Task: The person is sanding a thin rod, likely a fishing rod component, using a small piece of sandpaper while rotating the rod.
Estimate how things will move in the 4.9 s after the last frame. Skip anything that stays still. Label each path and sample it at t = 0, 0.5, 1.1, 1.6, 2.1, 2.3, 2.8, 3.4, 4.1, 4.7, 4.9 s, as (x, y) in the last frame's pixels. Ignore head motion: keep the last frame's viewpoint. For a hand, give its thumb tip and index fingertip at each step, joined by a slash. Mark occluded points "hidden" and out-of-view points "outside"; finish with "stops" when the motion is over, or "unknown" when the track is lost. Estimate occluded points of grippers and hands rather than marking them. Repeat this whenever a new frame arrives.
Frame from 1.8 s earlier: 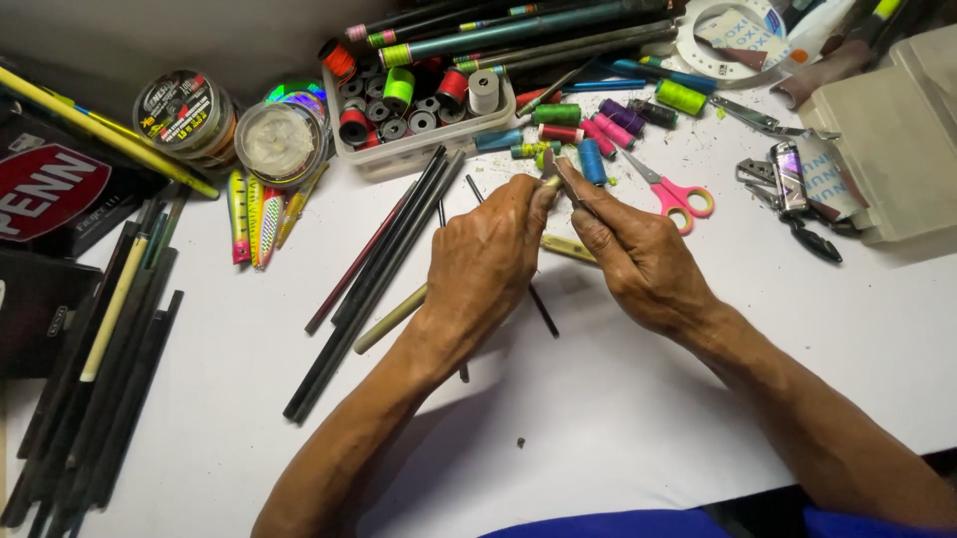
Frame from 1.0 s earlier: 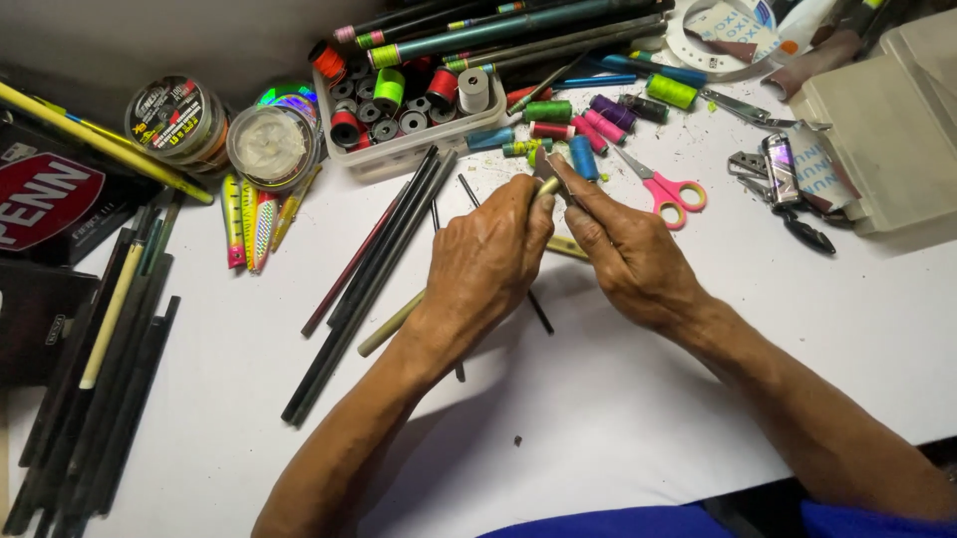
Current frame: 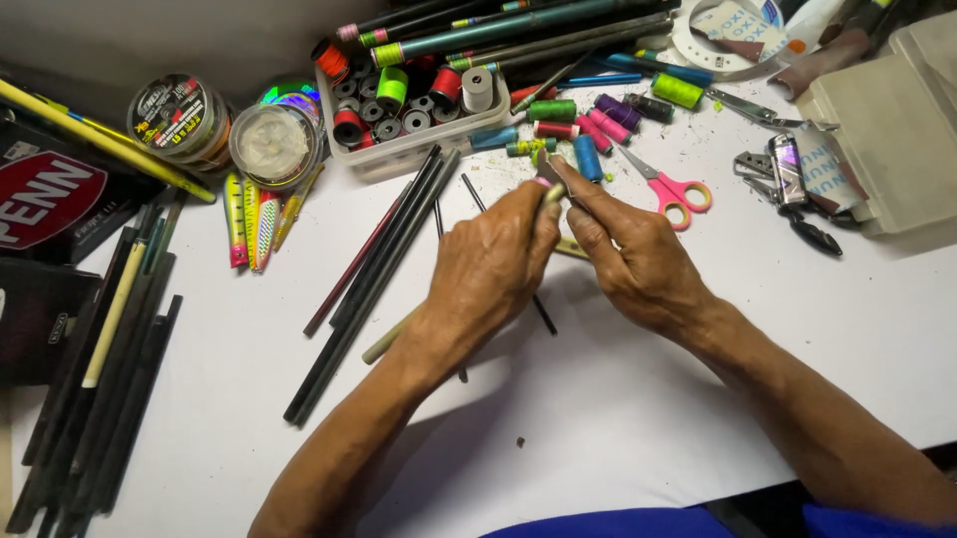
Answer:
pale olive rod: (553, 194) (559, 194) (537, 182) (553, 189) (554, 188) (550, 187) (561, 197) stops
left hand: (554, 213)/(547, 213) (560, 212)/(546, 213) (542, 197)/(529, 194) (557, 205)/(542, 203) (556, 201)/(545, 203) (551, 199)/(541, 201) (565, 209)/(550, 210) stops

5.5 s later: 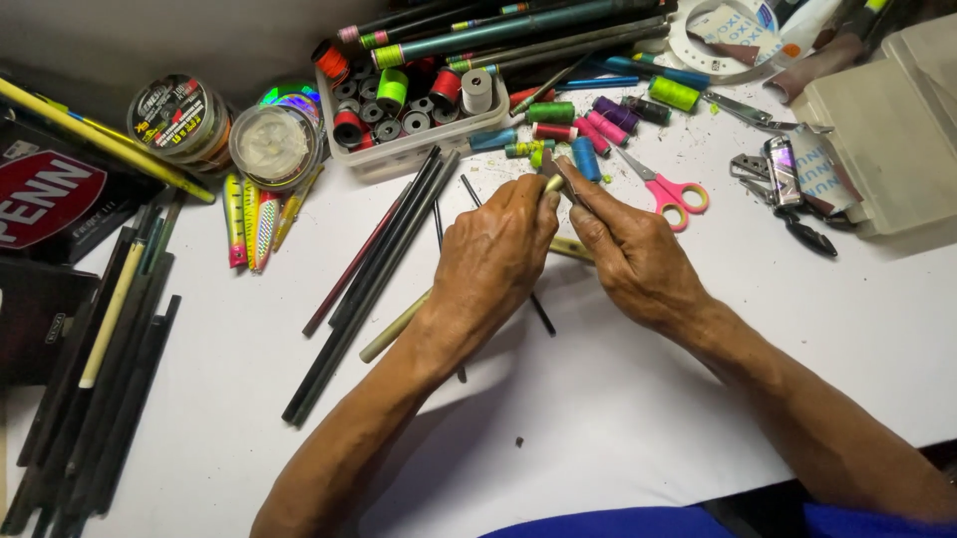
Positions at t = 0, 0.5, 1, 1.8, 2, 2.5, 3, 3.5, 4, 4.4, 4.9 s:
small piece of brown sandpaper: (553, 172) (555, 174) (557, 173) (560, 177) (560, 177) (558, 178) (568, 177) (556, 172) (559, 174) (560, 173) (577, 165)
right hand: (577, 203)/(551, 154) (579, 205)/(551, 157) (588, 212)/(561, 168) (588, 202)/(559, 159) (587, 203)/(560, 159) (584, 202)/(557, 162) (588, 202)/(560, 156) (586, 206)/(558, 161) (589, 210)/(559, 165) (585, 206)/(557, 162) (606, 188)/(576, 144)

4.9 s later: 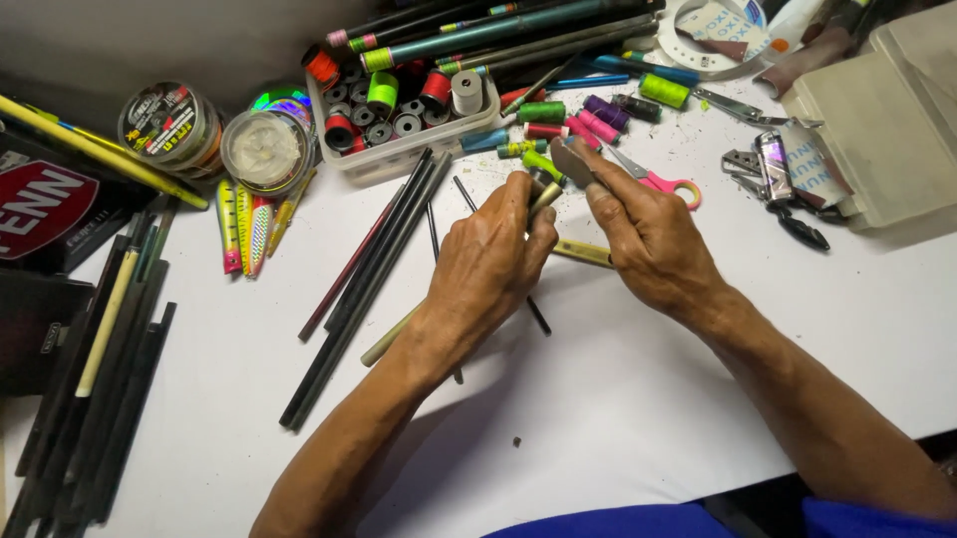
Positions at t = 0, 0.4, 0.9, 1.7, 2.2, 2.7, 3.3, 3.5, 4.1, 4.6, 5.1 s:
small piece of brown sandpaper: (571, 163) (550, 175) (555, 177) (562, 180) (551, 174) (557, 174) (550, 177) stops
right hand: (600, 186)/(570, 142) (575, 201)/(550, 156) (584, 199)/(556, 154) (586, 202)/(552, 161) (580, 197)/(550, 155) (582, 209)/(554, 164) (581, 211)/(554, 168) (579, 211)/(553, 167) (578, 207)/(553, 161) (584, 202)/(555, 157) (571, 204)/(546, 157)

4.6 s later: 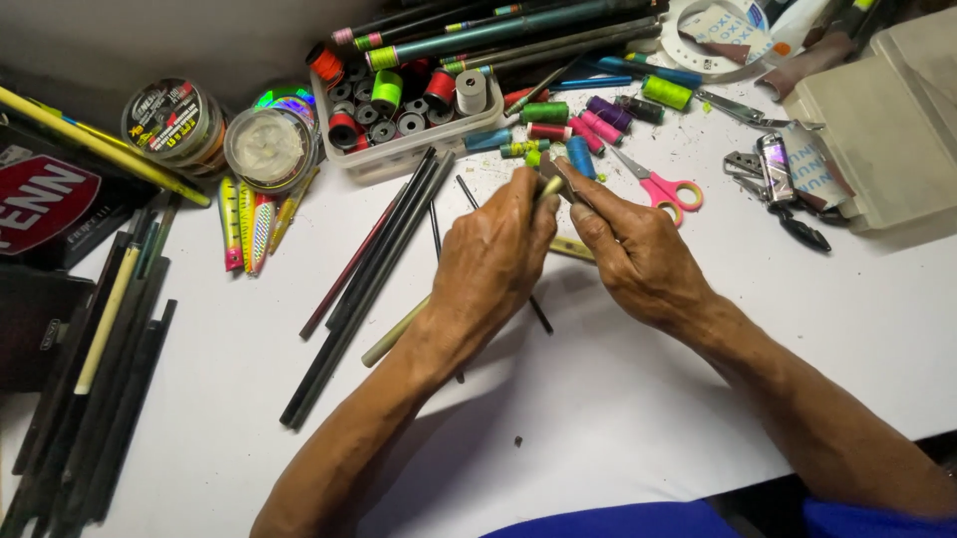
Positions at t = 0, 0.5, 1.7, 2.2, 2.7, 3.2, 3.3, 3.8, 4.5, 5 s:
pale olive rod: (550, 187) (552, 195) (556, 198) (526, 187) (556, 198) (535, 186) (547, 190) (557, 198) (554, 194) (550, 190)
small piece of brown sandpaper: (552, 172) (547, 174) (547, 177) (576, 158) (549, 177) (578, 166) (551, 174) stops
left hand: (552, 199)/(546, 205) (556, 207)/(548, 206) (556, 208)/(550, 216) (532, 195)/(525, 199) (557, 211)/(549, 217) (543, 199)/(533, 203) (547, 206)/(541, 214) (559, 214)/(547, 217) (552, 206)/(544, 215) (551, 205)/(542, 206)
right hand: (583, 202)/(554, 158) (570, 205)/(545, 158) (571, 206)/(542, 154) (601, 185)/(574, 132) (575, 205)/(547, 154) (603, 194)/(573, 140) (575, 210)/(546, 153) (580, 209)/(545, 157) (583, 216)/(556, 172) (579, 211)/(549, 155)

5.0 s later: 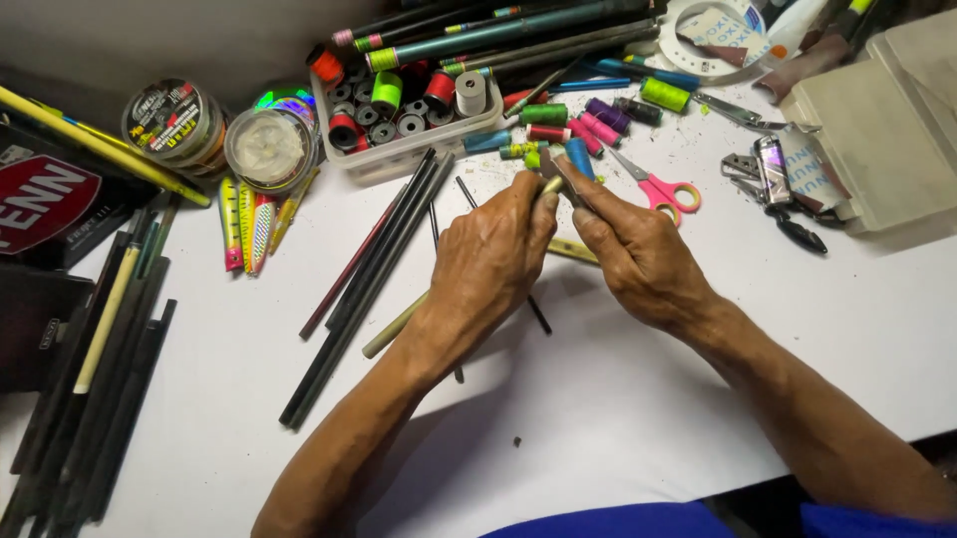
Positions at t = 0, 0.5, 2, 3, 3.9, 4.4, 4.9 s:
right hand: (580, 208)/(550, 152) (595, 195)/(564, 144) (576, 204)/(548, 154) (576, 212)/(543, 161) (596, 201)/(567, 144) (582, 204)/(549, 151) (590, 203)/(556, 154)

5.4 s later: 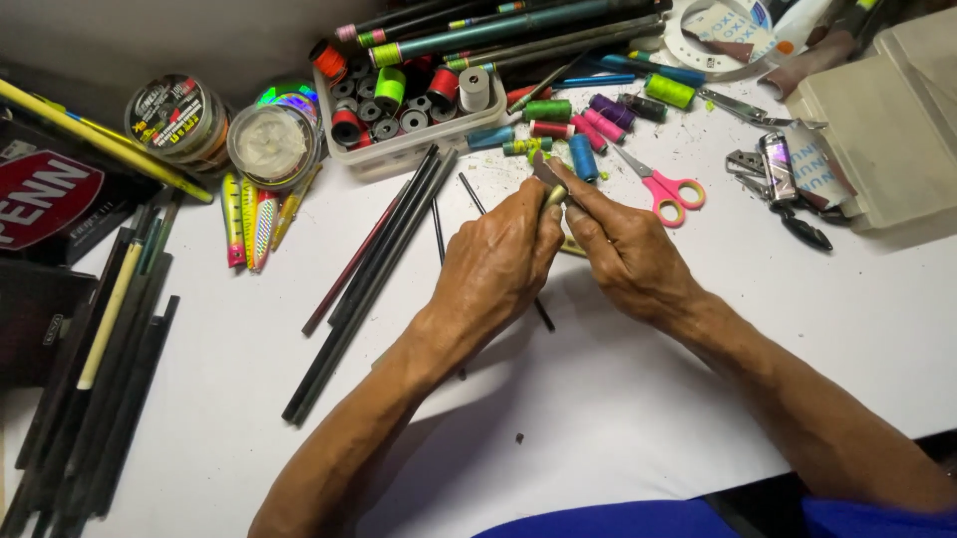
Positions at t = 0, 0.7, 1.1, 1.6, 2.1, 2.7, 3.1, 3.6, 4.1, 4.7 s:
pale olive rod: (555, 196) (548, 193) (548, 191) (552, 196) (539, 197) (547, 225) (544, 228) (527, 221) (530, 215) (529, 200)
small piece of brown sandpaper: (547, 175) (544, 177) (548, 174) (542, 174) (598, 156) (590, 197) (580, 190) (610, 198) (591, 199) (577, 193)
left hand: (552, 212)/(550, 216) (543, 210)/(543, 213) (545, 207)/(543, 210) (552, 210)/(550, 216) (553, 207)/(551, 185) (577, 238)/(556, 210) (575, 238)/(553, 215) (557, 223)/(539, 208) (554, 213)/(545, 204) (549, 200)/(540, 194)
right hand: (574, 209)/(546, 159) (579, 220)/(552, 172) (572, 210)/(543, 158) (571, 211)/(543, 158) (630, 167)/(601, 123) (556, 237)/(556, 170) (566, 201)/(555, 197) (613, 223)/(629, 172) (589, 195)/(592, 173) (558, 216)/(552, 175)

